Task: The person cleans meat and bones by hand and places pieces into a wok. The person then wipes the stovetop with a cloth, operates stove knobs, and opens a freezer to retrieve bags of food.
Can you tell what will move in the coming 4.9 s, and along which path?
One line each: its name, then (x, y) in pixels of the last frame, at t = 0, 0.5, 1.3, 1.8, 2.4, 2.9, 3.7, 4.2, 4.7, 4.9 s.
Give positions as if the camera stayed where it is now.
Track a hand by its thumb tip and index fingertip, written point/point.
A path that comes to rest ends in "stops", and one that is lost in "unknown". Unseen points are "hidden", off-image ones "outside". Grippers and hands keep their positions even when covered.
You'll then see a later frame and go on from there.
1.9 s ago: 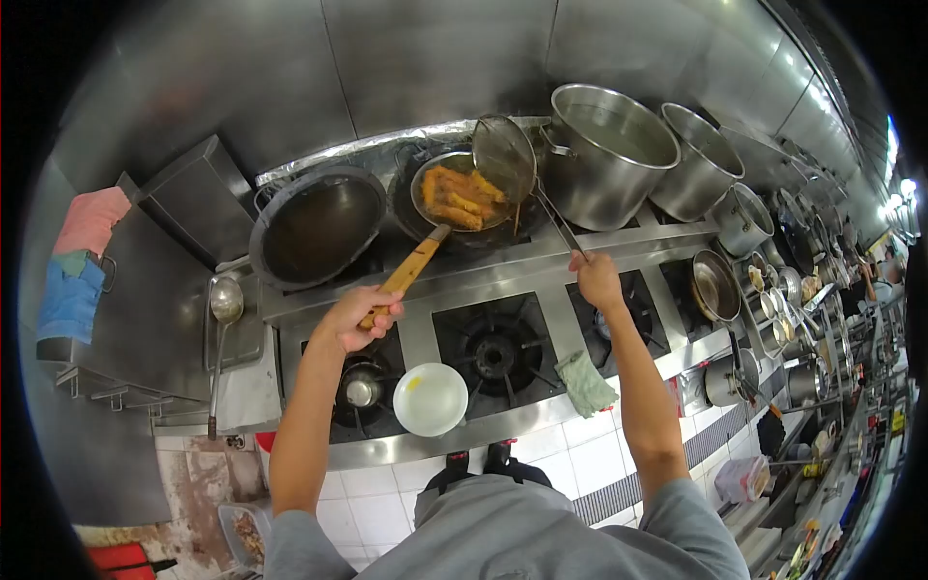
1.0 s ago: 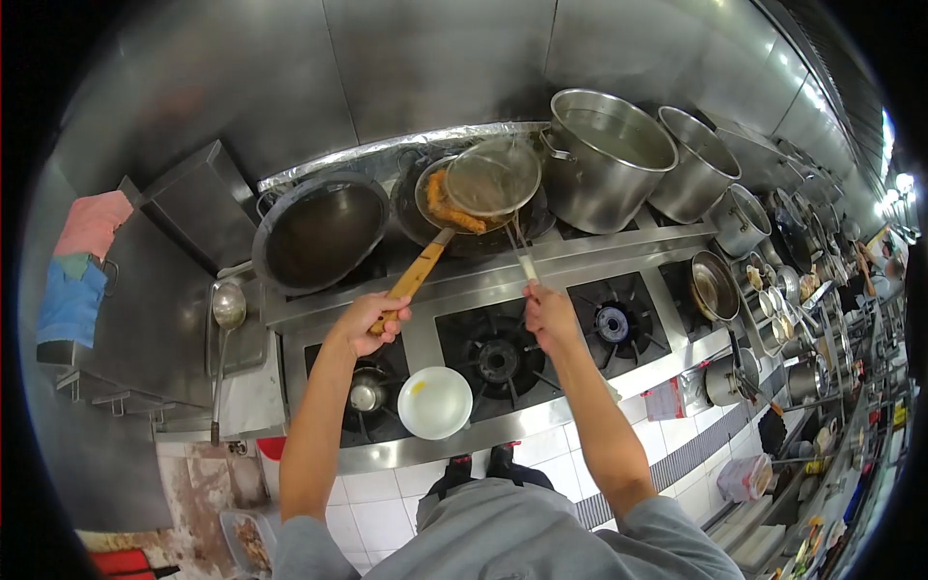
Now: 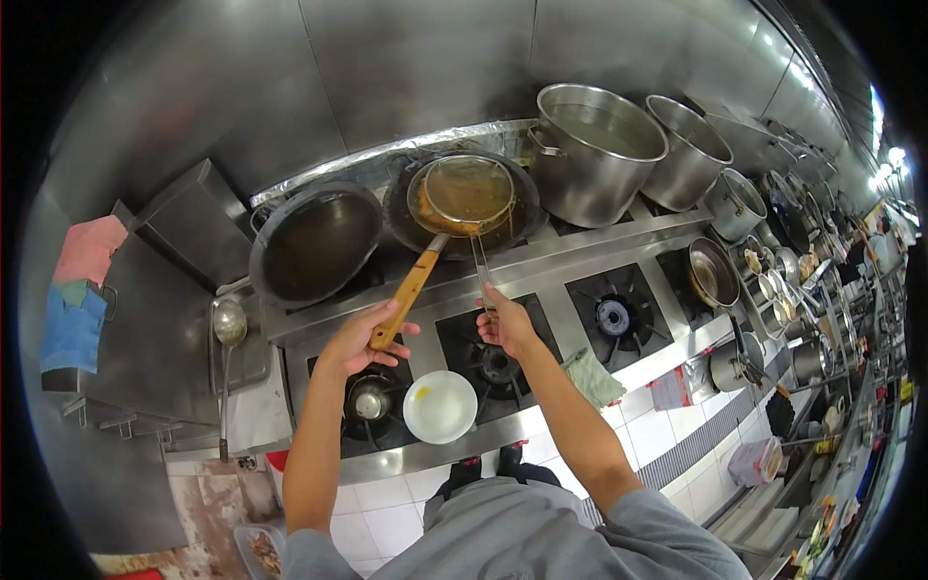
left hand: (392, 301)/(406, 302) (349, 333)/(341, 322) (581, 523)/(600, 500) (718, 544)/(734, 522) (742, 540)/(745, 531) (787, 514)/(788, 512) (822, 448)/(821, 443) (846, 391)/(846, 389) (851, 338)/(847, 334) (850, 320)/(845, 315)
right hand: (491, 285)/(477, 305) (569, 400)/(559, 406) (593, 546)/(585, 552) outside outside (667, 579)/(661, 579) (792, 476)/(789, 479) (773, 494)/(770, 495) (832, 350)/(831, 353) (835, 301)/(833, 302)

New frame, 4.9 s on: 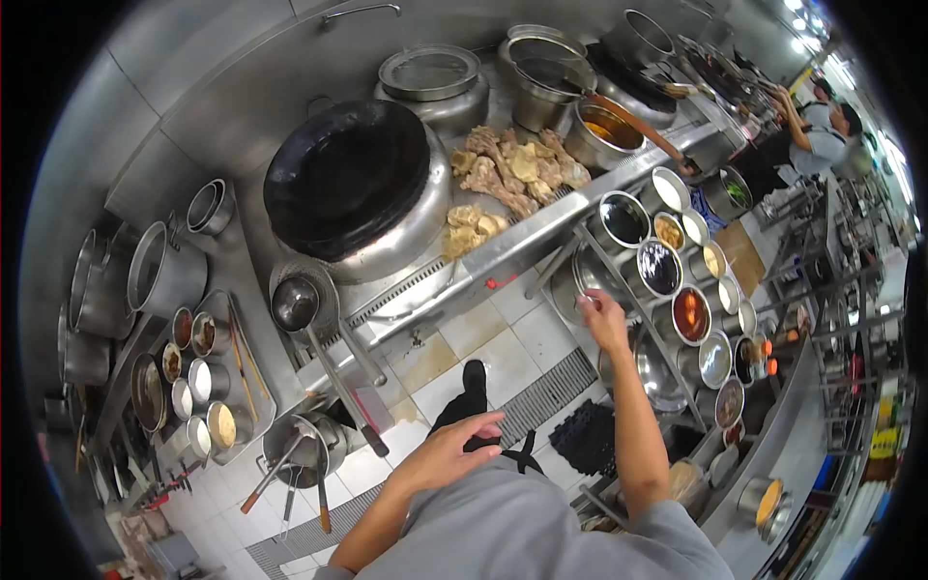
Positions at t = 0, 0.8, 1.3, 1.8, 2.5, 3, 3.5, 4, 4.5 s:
tapered pale bone chunk: hidden hidden (525, 143) (484, 93) (478, 93) (474, 82) (412, 76) (363, 152) (363, 138)
angular cut bone chunk: hidden (540, 147) (540, 147) (540, 147) (540, 147) (540, 147) (531, 135) (521, 122) (510, 109)
left hand: (496, 453)/(499, 417) (523, 147)/(517, 139) (452, 62)/(446, 66) (474, 70)/(471, 81) (483, 82)/(460, 91) (475, 67)/(458, 77) (426, 79)/(401, 80) (349, 144)/(333, 131) (442, 65)/(432, 62)
right hand: (582, 303)/(587, 299) (518, 170)/(524, 140) (522, 147)/(534, 126) (492, 93)/(487, 93) (486, 84)/(474, 87) (482, 80)/(467, 89) (520, 114)/(526, 119) (533, 146)/(528, 130) (515, 107)/(523, 103)

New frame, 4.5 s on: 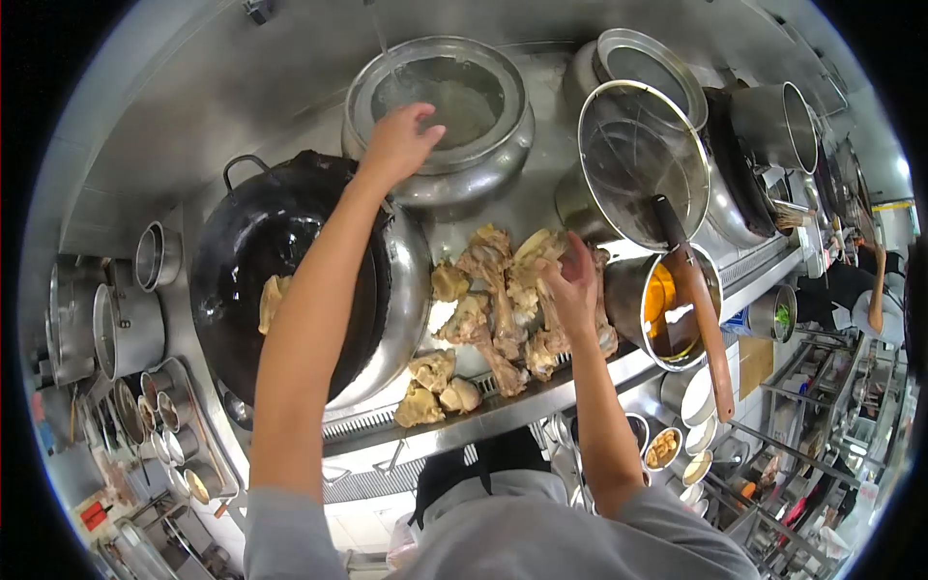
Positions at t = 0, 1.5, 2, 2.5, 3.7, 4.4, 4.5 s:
angular cut bone chunk: (539, 254) (493, 211) (460, 185) (258, 242) (264, 272) stops
ragged meaty bone chunk: (524, 294) (524, 294) (524, 294) (524, 294) (515, 221) (499, 216) (500, 212)
left hand: (440, 125)/(427, 106) (502, 170)/(490, 172) (471, 193)/(462, 169) (269, 252)/(248, 231) (460, 129)/(453, 133) (497, 184)/(491, 166) (490, 220)/(496, 176)
right hand: (547, 262)/(569, 234) (523, 184)/(491, 183) (551, 202)/(523, 203) (547, 300)/(561, 276) (529, 209)/(516, 204) (510, 188)/(495, 189) (521, 187)/(495, 188)

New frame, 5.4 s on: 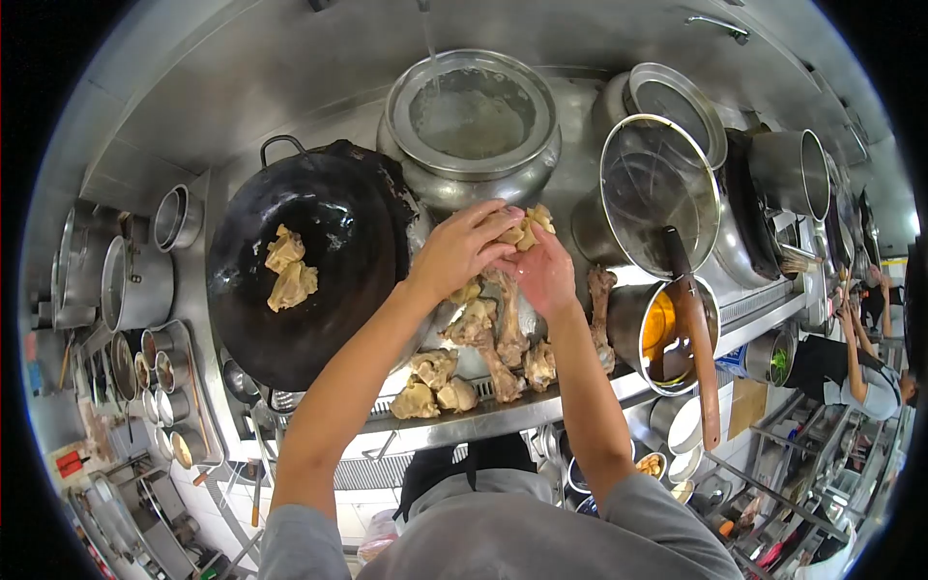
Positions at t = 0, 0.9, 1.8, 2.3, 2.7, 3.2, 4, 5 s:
ragged meaty bone chunk: (528, 228) (540, 265) (532, 259) (506, 251) (326, 228) (315, 251) stops
round cut bone chunk: (464, 290) (464, 290) (464, 290) (464, 290) (464, 290) (465, 272) (520, 221) (523, 237)
left hand: (510, 250)/(512, 207) (514, 250)/(508, 228) (484, 127)/(468, 126) (509, 249)/(498, 210) (326, 231)/(318, 219) (400, 176)/(396, 158) (479, 132)/(466, 132) (535, 218)/(528, 209)
right hand: (539, 224)/(513, 212) (564, 261)/(550, 257) (558, 257)/(548, 251) (517, 240)/(500, 239) (432, 246)/(445, 216) (465, 297)/(475, 254) (537, 204)/(511, 199) (556, 198)/(521, 209)

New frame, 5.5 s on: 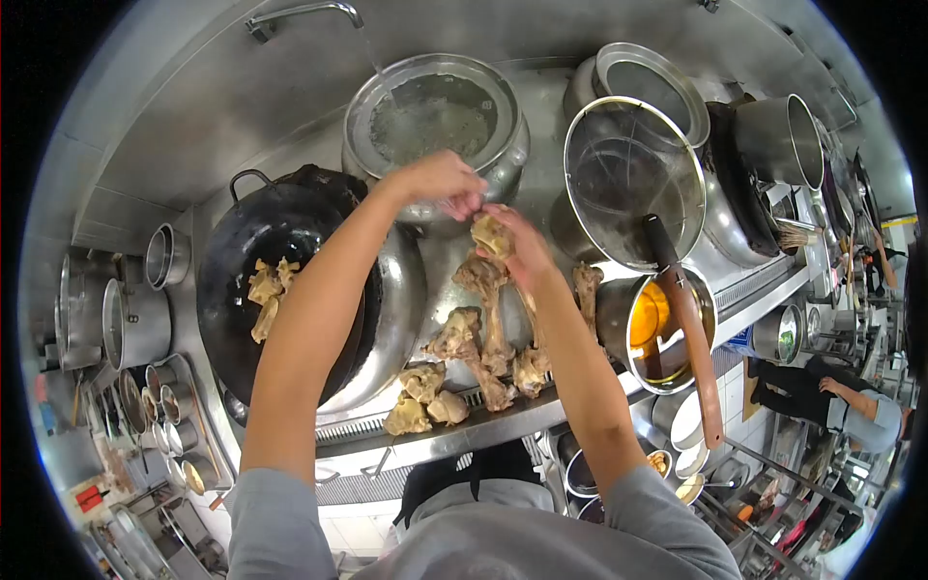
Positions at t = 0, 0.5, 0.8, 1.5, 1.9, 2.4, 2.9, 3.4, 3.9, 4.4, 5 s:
round cut bone chunk: (492, 236) (481, 261) (330, 282) (303, 316) stops
smooth knuckle bone: (447, 407) (447, 407) (447, 407) (449, 399) (505, 313) (500, 224) (499, 243) (500, 243) (497, 227) (497, 265) (508, 275)
left hand: (481, 182)/(476, 192) (358, 221)/(357, 203) (268, 284)/(270, 263) (418, 430)/(407, 414) (442, 206)/(436, 190) (481, 171)/(476, 186) (493, 263)/(508, 229) (486, 218)/(491, 189) (502, 200)/(498, 195) (436, 157)/(419, 156) (457, 375)/(456, 355)
right hand: (508, 204)/(489, 209) (463, 246)/(470, 236) (316, 285)/(317, 250) (453, 415)/(455, 373) (519, 304)/(493, 290) (519, 208)/(489, 213) (517, 220)/(491, 225) (520, 221)/(493, 234) (515, 207)/(491, 203) (508, 247)/(492, 254) (487, 272)/(503, 265)

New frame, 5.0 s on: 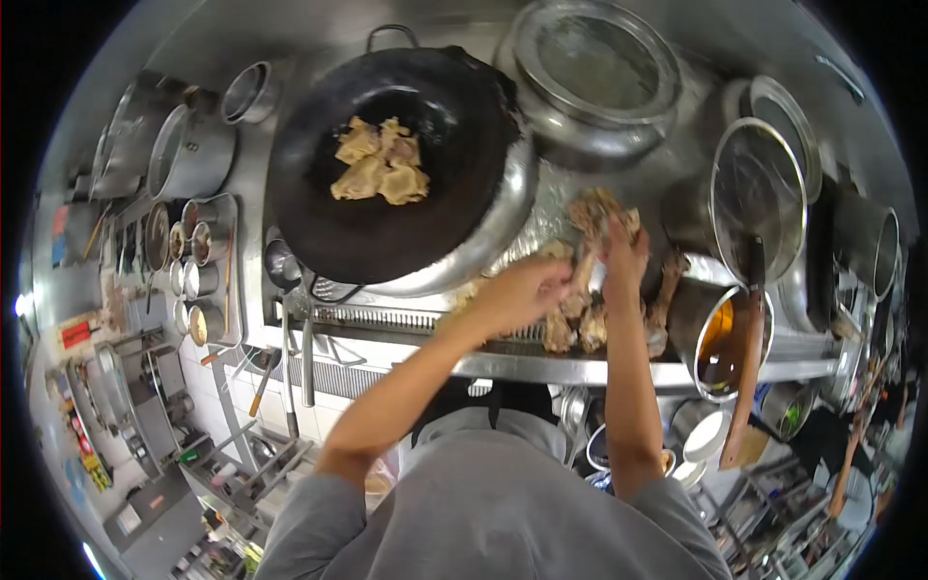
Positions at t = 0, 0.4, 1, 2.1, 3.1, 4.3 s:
smooth knuckle bone: (619, 228) (473, 156) (409, 141) stops
knobbly meaty bone chunk: (489, 297) (489, 297) (496, 292) (560, 262) (596, 192) (573, 182)
yellowish bone chunk: (466, 324) (466, 324) (475, 318) (463, 303) (463, 303) (484, 319)
left hand: (565, 296)/(566, 278) (469, 338)/(452, 313) (490, 346)/(466, 305) (557, 257)/(566, 244) (587, 170)/(584, 182) (482, 328)/(474, 302)
right hand: (618, 214)/(627, 216) (463, 170)/(486, 128) (500, 313)/(492, 281) (573, 262)/(585, 238) (603, 72)/(603, 85) (605, 153)/(578, 147)

